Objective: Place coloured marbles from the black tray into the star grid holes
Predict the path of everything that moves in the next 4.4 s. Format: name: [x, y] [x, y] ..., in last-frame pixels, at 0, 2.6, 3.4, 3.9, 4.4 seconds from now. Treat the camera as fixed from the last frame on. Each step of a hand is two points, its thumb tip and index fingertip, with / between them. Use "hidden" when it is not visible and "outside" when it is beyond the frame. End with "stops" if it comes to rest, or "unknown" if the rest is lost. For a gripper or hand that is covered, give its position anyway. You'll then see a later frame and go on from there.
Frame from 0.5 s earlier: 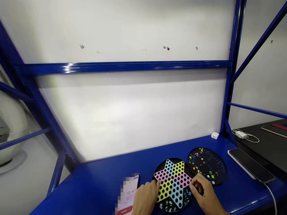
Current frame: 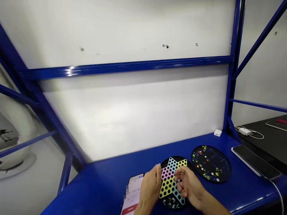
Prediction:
handful of pale blue and white marbles: [171, 202] [171, 202] [171, 202] [173, 197] [195, 207]
left hand: [159, 166]/[162, 175] [171, 191]/[172, 189] [176, 201]/[174, 195] [168, 200]/[170, 205] [167, 200]/[168, 201]
right hand: [178, 165]/[175, 173] [182, 182]/[181, 188] [192, 170]/[194, 182] [182, 189]/[184, 203] [183, 180]/[185, 199]

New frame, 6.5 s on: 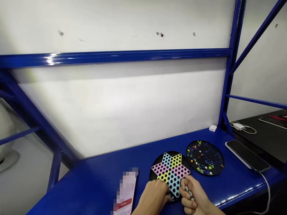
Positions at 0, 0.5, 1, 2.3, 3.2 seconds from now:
handful of pale blue and white marbles: [189, 193] [186, 195] [187, 194] [206, 160] [206, 155]
left hand: [166, 196]/[166, 200] [181, 191]/[185, 187] unknown
right hand: [182, 174]/[184, 188] [178, 178]/[179, 194] [182, 176]/[181, 188] [198, 150]/[204, 160] [202, 152]/[204, 155]

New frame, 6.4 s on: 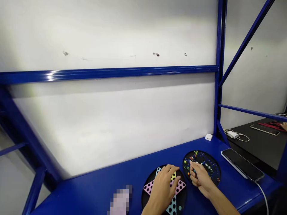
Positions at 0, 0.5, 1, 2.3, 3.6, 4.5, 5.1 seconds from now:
left hand: [177, 176]/[181, 170] outside/[169, 183] outside/[174, 193] outside/[175, 193] stops
right hand: [188, 161]/[192, 170] [188, 171]/[187, 170] [175, 210]/[170, 194] [204, 170]/[201, 165] [179, 173]/[176, 174] unknown

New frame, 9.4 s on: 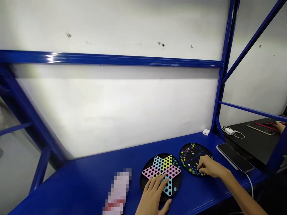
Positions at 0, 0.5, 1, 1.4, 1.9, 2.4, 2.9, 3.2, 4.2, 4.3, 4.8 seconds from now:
handful of white marbles: [201, 167] [203, 159] [206, 152] [206, 151] [202, 162] [212, 150] [211, 160] [211, 153] [206, 154] [194, 160] [176, 181]
right hand: [200, 170]/[200, 170] [204, 162]/[201, 164] [204, 148]/[204, 148] [203, 142]/[203, 148] [201, 163]/[198, 161] [207, 143]/[209, 148] [210, 163]/[212, 166] [209, 149]/[211, 155] [203, 152]/[206, 156] [191, 159]/[194, 164] [172, 185]/[173, 179]

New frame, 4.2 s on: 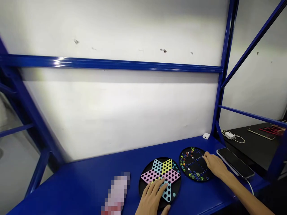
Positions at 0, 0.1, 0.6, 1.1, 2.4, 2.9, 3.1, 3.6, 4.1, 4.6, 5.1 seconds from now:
handful of white marbles: [206, 158] [194, 164] [175, 186] [175, 187] [174, 191] [175, 189] stops
right hand: [203, 156]/[206, 161] [191, 163]/[193, 168] [171, 190]/[172, 184] [173, 191]/[172, 186] [168, 192]/[165, 190] [169, 186]/[168, 179] [177, 171]/[176, 166] [182, 167]/[182, 169] [175, 167]/[174, 173] [197, 159]/[196, 160] [192, 153]/[194, 156]

